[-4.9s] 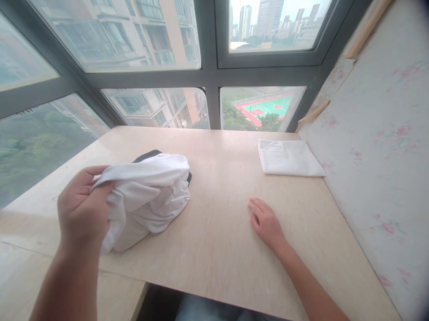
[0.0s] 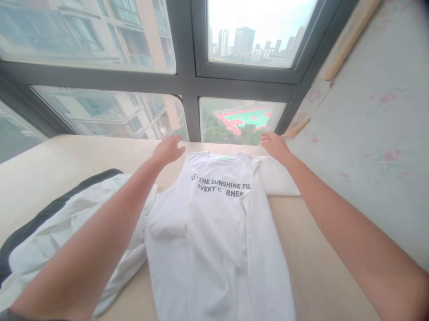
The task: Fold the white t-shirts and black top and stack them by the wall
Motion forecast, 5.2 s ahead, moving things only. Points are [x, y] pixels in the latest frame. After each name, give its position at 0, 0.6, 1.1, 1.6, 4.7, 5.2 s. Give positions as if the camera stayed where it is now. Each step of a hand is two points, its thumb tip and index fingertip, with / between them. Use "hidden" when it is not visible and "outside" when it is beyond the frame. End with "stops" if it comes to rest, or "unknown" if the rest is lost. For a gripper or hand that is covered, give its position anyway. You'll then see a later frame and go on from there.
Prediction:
white sleeveless shirt with black lettering: [220, 241] [220, 241] [220, 261] [231, 264] [227, 177] hidden
right hand: [257, 145]/[258, 140] [270, 309]/[271, 277] [289, 318]/[276, 298] outside [381, 100]/[357, 128] unknown

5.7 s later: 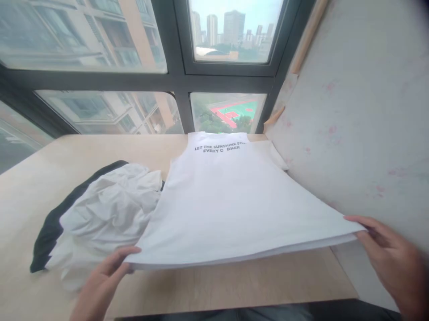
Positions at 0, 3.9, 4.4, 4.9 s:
white sleeveless shirt with black lettering: hidden [238, 199] [238, 201] [243, 212]

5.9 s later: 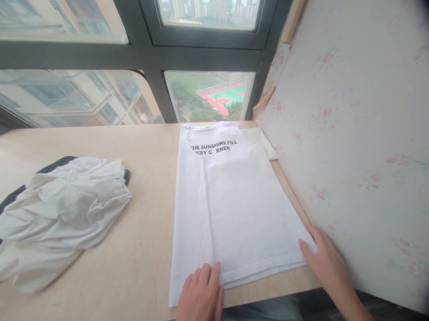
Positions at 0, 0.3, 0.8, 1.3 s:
left hand: [213, 284]/[220, 267] [210, 285]/[219, 269] [231, 285]/[237, 272] [271, 229]/[271, 221]
right hand: [304, 240]/[307, 227] [305, 243]/[306, 231] [312, 246]/[310, 237] [284, 233]/[272, 231]

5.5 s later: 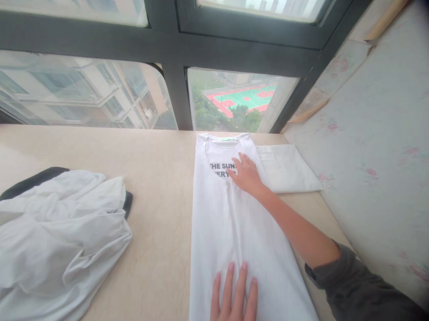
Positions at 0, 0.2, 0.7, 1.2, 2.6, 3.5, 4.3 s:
white sleeveless shirt with black lettering: [238, 230] [237, 236] [225, 251] [224, 269] outside [227, 253] [225, 252]
left hand: [264, 312]/[254, 282] [264, 320]/[254, 282] outside/[245, 294] outside outside [174, 238]/[170, 224] outside/[214, 298]
right hand: [228, 169]/[232, 159] [216, 183]/[220, 169] [199, 187]/[202, 172] [241, 299]/[234, 262] outside [266, 214]/[261, 203] [278, 308]/[264, 298]

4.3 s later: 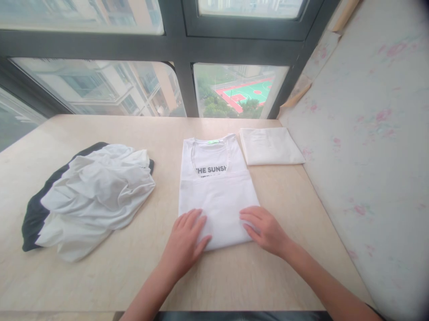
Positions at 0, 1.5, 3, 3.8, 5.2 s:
white sleeveless shirt with black lettering: [216, 194] [216, 224] [210, 210] [241, 186] [267, 138]
right hand: [248, 225]/[240, 220] [272, 181]/[269, 166] [245, 191]/[248, 180] [272, 181]/[272, 182] [282, 156]/[284, 150]

